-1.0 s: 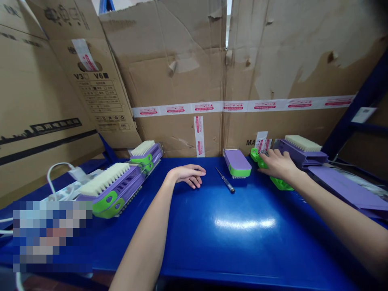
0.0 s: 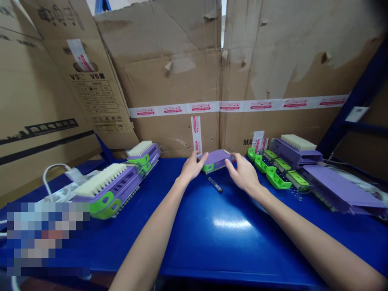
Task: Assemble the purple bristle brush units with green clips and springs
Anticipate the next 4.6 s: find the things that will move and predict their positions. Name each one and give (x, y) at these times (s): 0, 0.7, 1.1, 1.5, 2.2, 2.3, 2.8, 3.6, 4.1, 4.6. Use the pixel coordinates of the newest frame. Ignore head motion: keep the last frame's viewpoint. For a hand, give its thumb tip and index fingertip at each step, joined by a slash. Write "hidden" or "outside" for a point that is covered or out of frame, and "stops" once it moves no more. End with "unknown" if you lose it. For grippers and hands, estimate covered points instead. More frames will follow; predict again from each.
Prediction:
purple bristle brush body: (215, 159) (197, 157) (199, 162) (205, 161) (205, 165) (206, 165) (206, 168) (198, 163) stops
small dark screwdriver: (215, 184) (233, 174) hidden hidden hidden hidden hidden hidden hidden (239, 163)
clear plastic cap: (230, 156) (212, 153) (215, 163) (221, 162) (219, 167) (219, 167) (220, 171) (223, 167) (228, 167) (228, 167)
cream sponge block with green base: (227, 153) (209, 152) (213, 161) (218, 161) (217, 165) (217, 165) (215, 170) (210, 163) stops
green U-shaped end clip: (207, 167) (185, 162) hidden hidden hidden hidden hidden hidden hidden hidden
left hand: (208, 156)/(202, 154) (193, 163)/(187, 153) (190, 157)/(192, 157) (212, 163)/(209, 157) (210, 162)/(207, 157) (209, 162)/(206, 157) (207, 166)/(204, 160) (203, 163)/(197, 154) (204, 163)/(196, 155) (205, 167)/(196, 157)
right hand: (226, 161)/(229, 156) (234, 180)/(229, 173) (224, 167)/(228, 156) (215, 171)/(220, 153) (226, 161)/(225, 159) (219, 165)/(221, 153) (213, 181)/(212, 157) (218, 171)/(226, 157) (225, 173)/(234, 158) (243, 167)/(240, 158)

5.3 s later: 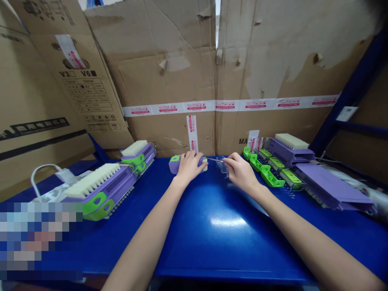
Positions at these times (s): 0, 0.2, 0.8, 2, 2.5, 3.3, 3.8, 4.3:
small dark screwdriver: (222, 162) (221, 162) (221, 168) (228, 161) (234, 159) hidden hidden hidden
cream sponge block with green base: (205, 164) (205, 164) (205, 164) (206, 165) (207, 164) (210, 159) (225, 156) (224, 162)
left hand: (206, 163)/(202, 157) (206, 163)/(203, 156) (205, 163)/(205, 158) (208, 163)/(204, 158) (210, 163)/(204, 160) (212, 158)/(211, 153) (205, 155)/(202, 156) (204, 160)/(200, 158)
right hand: (226, 163)/(220, 161) (227, 163)/(219, 161) (221, 169)/(217, 167) (229, 164)/(227, 161) (234, 162)/(233, 159) (226, 165)/(229, 158) (222, 162)/(226, 153) (220, 161)/(224, 157)

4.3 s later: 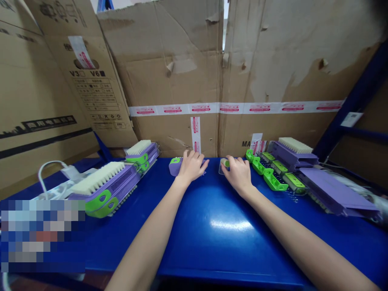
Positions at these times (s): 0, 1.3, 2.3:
clear plastic cap: (222, 168) (223, 177) (223, 176)
cream sponge block with green base: (227, 164) (223, 173) (223, 174)
right hand: (223, 163)/(227, 159) (221, 164)/(223, 166) (219, 182)/(218, 162)

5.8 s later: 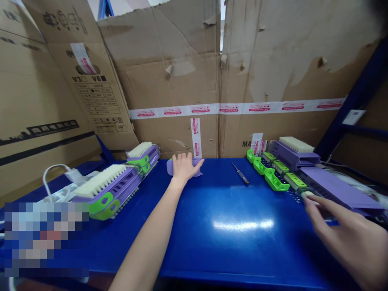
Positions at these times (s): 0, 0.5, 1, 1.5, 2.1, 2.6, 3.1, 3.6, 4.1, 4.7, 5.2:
purple bristle brush body: (185, 167) (202, 164) (206, 164) (207, 164) (208, 170) (209, 171) (212, 169) (211, 167) (213, 165) (215, 164) (216, 162)
cream sponge block with green base: (310, 197) (316, 203) stops
green U-shaped end clip: (180, 161) (184, 159) (193, 157) (196, 167) (196, 177) (198, 179) (198, 174) (198, 171) (200, 169) (188, 159) (192, 164)
left hand: (202, 160)/(191, 158) (211, 173)/(207, 155) (194, 159)/(194, 159) (199, 169)/(198, 159) (197, 179)/(201, 165) (199, 181)/(204, 166) (201, 175)/(207, 167) (202, 171)/(204, 166) (203, 167)/(201, 160) (195, 158)/(186, 156) (198, 167)/(188, 158)
right hand: (300, 202)/(299, 196) (214, 167)/(215, 153) (216, 168)/(212, 152) (225, 171)/(214, 158) (213, 179)/(214, 155) (215, 181)/(215, 157) (218, 174)/(216, 157) (216, 173)/(216, 155) (218, 172)/(217, 154) (218, 171)/(223, 153) (219, 169)/(224, 152)

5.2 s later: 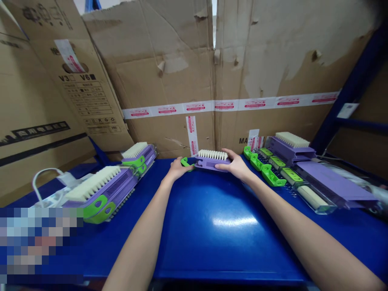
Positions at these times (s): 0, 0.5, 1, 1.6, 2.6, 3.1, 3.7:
green U-shaped end clip: (187, 163) (189, 167) (176, 171) stops
flat green slotted plate: hidden hidden hidden (212, 154) (220, 151) (224, 151) (227, 151)
left hand: (195, 166)/(185, 157) (197, 163)/(197, 162) (189, 156)/(188, 160) (181, 145)/(185, 155) (198, 146)/(196, 156) (176, 145)/(178, 154) (176, 146)/(177, 154)
right hand: (215, 166)/(221, 150) (215, 168)/(220, 149) (216, 166)/(223, 150) (212, 160)/(216, 148) (216, 152)/(219, 147) (223, 149)/(224, 143) (221, 153)/(222, 147)

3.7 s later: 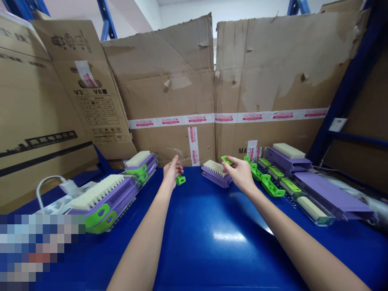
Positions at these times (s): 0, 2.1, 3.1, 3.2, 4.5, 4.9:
flat green slotted plate: (227, 161) (300, 200) (305, 204) stops
left hand: (179, 155)/(179, 164) (178, 155)/(179, 164) (220, 169)/(221, 172) (210, 162)/(212, 166) (189, 158)/(189, 163) (192, 167)/(189, 172)
right hand: (221, 163)/(222, 157) (297, 209)/(295, 197) (249, 190)/(248, 177) (264, 184)/(264, 176) (274, 183)/(276, 180) (276, 196)/(276, 183)

